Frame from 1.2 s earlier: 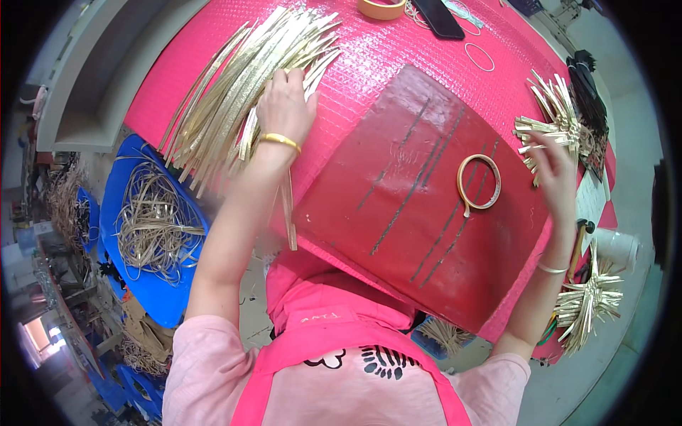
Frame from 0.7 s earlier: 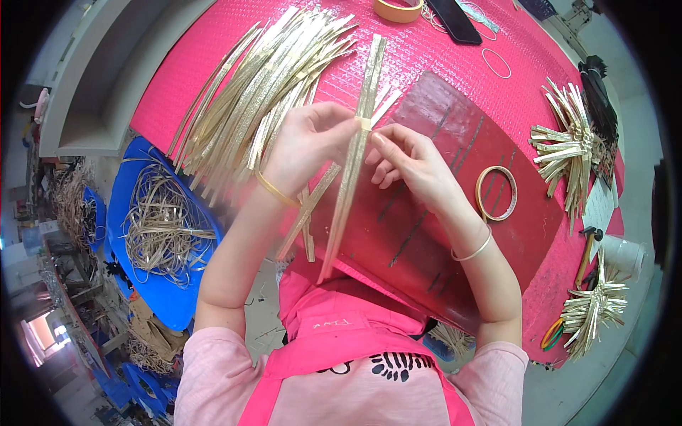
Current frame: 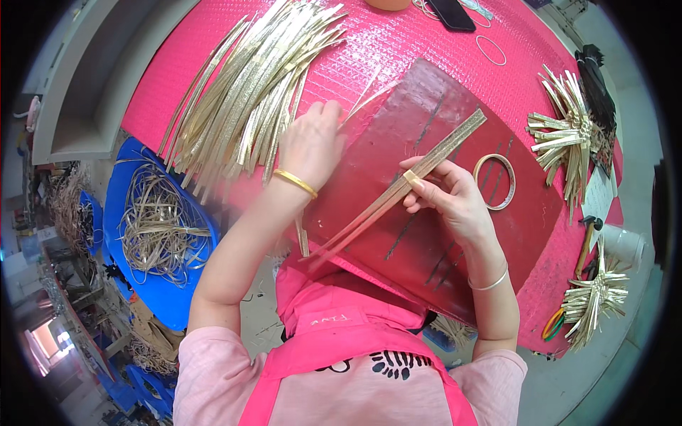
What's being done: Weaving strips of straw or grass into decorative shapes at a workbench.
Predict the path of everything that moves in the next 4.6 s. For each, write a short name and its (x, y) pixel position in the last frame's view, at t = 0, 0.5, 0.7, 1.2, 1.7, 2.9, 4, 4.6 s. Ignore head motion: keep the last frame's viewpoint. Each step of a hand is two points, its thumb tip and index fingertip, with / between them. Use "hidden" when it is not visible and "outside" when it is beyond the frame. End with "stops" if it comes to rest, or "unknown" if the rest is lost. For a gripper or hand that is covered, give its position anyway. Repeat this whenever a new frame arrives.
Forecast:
taped bundle of gold strips: (411, 179) (417, 204) (395, 223) (387, 205) (397, 164) (403, 150) (405, 133) (397, 136)
taped bundle of gold strips: (339, 128) (362, 143) (370, 137) (373, 147) (375, 162) (378, 151) (383, 132) (374, 137)
left hand: (341, 132)/(331, 121) (365, 137)/(375, 125) (370, 141)/(367, 130) (371, 139)/(374, 133) (366, 167)/(373, 159) (382, 155)/(377, 144) (387, 156)/(388, 154) (379, 154)/(379, 154)
right hand: (418, 179)/(408, 168) (424, 200)/(411, 193) (404, 218)/(378, 206) (388, 206)/(380, 190) (402, 174)/(394, 157) (403, 162)/(403, 142) (409, 148)/(409, 119) (402, 161)/(399, 162)

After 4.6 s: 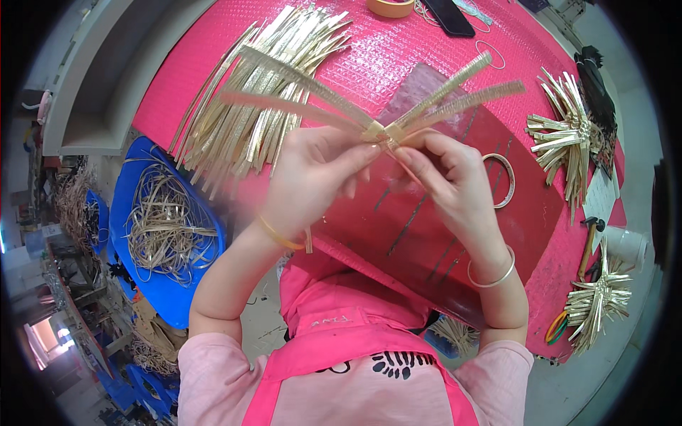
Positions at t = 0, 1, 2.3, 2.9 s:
taped bundle of gold strips: (395, 132) (402, 148) (398, 148) (396, 136)
taped bundle of gold strips: (374, 132) (384, 147) (384, 151) (376, 134)
left hand: (378, 147)/(379, 149) (386, 169)/(396, 164) (383, 174)/(386, 158) (376, 163)/(386, 156)
right hand: (401, 155)/(398, 157) (397, 173)/(406, 165) (397, 176)/(396, 168) (388, 173)/(398, 158)

